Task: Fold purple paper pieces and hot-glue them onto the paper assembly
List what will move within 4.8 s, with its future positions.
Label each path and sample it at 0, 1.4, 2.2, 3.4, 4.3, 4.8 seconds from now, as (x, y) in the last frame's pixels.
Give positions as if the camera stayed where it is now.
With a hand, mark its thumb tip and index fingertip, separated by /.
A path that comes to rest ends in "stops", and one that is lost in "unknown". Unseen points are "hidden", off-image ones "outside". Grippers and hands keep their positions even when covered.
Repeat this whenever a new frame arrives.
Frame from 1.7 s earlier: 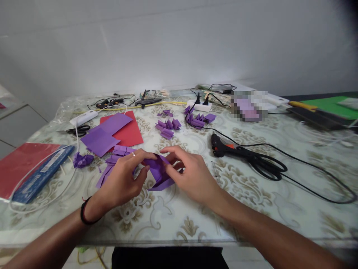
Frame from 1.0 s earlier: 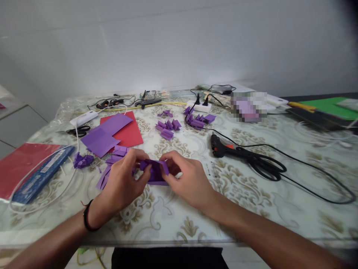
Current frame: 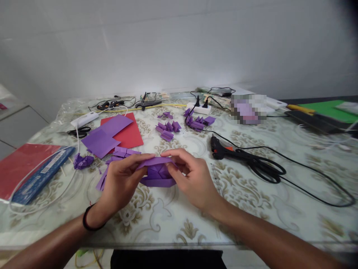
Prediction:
folded purple paper piece: (157, 171) (157, 171) (159, 175) (158, 181) (154, 164) (153, 172)
left hand: (146, 167)/(155, 157) (153, 162)/(153, 161) (154, 164)/(153, 175) (154, 168)/(159, 166) (152, 163)/(147, 162) (160, 172)/(158, 180)
right hand: (167, 165)/(160, 157) (162, 162)/(161, 164) (162, 164)/(162, 170) (159, 169)/(162, 173) (160, 177)/(160, 164) (159, 168)/(170, 180)

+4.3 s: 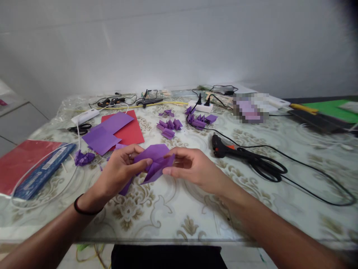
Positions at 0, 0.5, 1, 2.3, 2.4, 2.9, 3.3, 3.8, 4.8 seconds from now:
folded purple paper piece: (156, 161) (154, 169) (155, 181) (155, 181) (155, 181) (149, 170) (151, 170) (154, 172) (152, 163)
left hand: (154, 160)/(148, 159) (161, 169)/(159, 177) (160, 167)/(155, 164) (158, 169)/(152, 181) unknown
right hand: (161, 174)/(161, 161) (160, 165)/(171, 177) (162, 166)/(159, 162) (163, 169)/(165, 179) (162, 168)/(165, 177) (162, 179)/(154, 177) (159, 172)/(161, 174) (161, 171)/(161, 167) (163, 167)/(160, 163)

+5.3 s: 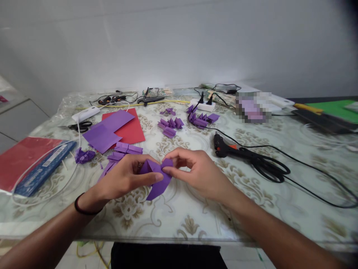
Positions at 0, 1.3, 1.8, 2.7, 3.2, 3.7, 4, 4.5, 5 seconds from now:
folded purple paper piece: (157, 175) (159, 182) (157, 178) (158, 180) (158, 165) (163, 177) (163, 179) (164, 170) (164, 171)
left hand: (165, 176)/(160, 179) (162, 175)/(157, 184) (157, 165)/(162, 170) (160, 169)/(163, 175) (159, 164)/(156, 168) (159, 164)/(161, 163) (158, 164)/(158, 164) (160, 164)/(160, 157) (155, 161)/(157, 167)
right hand: (164, 168)/(163, 166) (162, 167)/(162, 173) (166, 168)/(158, 168) (163, 168)/(167, 177) (163, 165)/(169, 170) (164, 165)/(161, 164) (171, 169)/(159, 170) (164, 167)/(161, 163) (160, 175)/(160, 160)

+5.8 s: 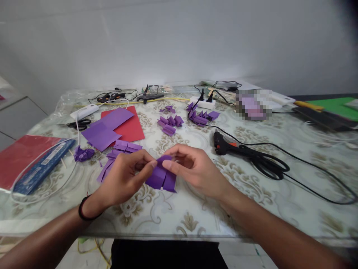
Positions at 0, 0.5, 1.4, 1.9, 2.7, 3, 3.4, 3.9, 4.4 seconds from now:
left hand: (156, 163)/(154, 173) (158, 162)/(152, 171) (157, 161)/(148, 171) (157, 162)/(153, 169) (154, 170)/(163, 171) (160, 171)/(163, 161) (160, 165)/(162, 173) (159, 165)/(160, 160) (159, 165)/(160, 164)
right hand: (160, 165)/(162, 164) (160, 167)/(160, 160) (162, 164)/(161, 156) (160, 165)/(165, 165) (168, 167)/(165, 166) (163, 165)/(162, 158) (161, 165)/(159, 162) (164, 162)/(163, 161) (164, 164)/(162, 163)

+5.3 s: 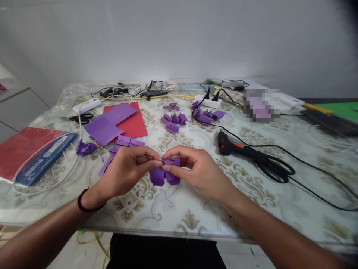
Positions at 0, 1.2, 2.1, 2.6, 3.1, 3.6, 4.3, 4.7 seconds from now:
folded purple paper piece: (165, 170) (161, 166) (161, 158) (162, 158) (160, 164) stops
left hand: (163, 162)/(161, 164) (161, 160)/(164, 146) (156, 156)/(162, 153) (158, 159)/(158, 150) (156, 157)/(164, 159) (159, 160)/(164, 157) (160, 154)/(164, 143) (160, 156)/(164, 144)
right hand: (161, 166)/(162, 163) (167, 167)/(160, 157) (169, 161)/(176, 164) (167, 163)/(174, 149) (167, 163)/(163, 153) (167, 162)/(172, 153) (172, 159)/(172, 160) (167, 171)/(170, 164)

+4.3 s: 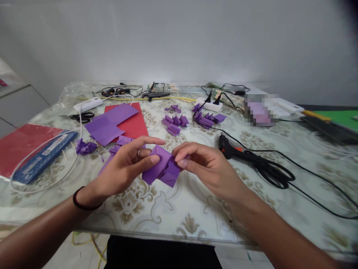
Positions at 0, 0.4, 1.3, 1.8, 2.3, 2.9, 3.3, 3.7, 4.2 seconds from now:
folded purple paper piece: (162, 166) (164, 168) (165, 154) (165, 155) (166, 157) (167, 153) stops
left hand: (162, 156)/(166, 145) (162, 158)/(166, 146) (163, 162)/(149, 133) (170, 164)/(166, 162) (168, 163)/(169, 167) (166, 155)/(151, 158) (168, 161)/(167, 155) (167, 161)/(166, 159) (165, 158)/(151, 159)
right hand: (174, 161)/(175, 162) (169, 174)/(172, 166) (170, 157)/(180, 147) (165, 160)/(169, 166) (164, 162)/(169, 168) (163, 158)/(173, 167) (164, 157)/(174, 165) (163, 162)/(167, 165) (164, 160)/(167, 163)

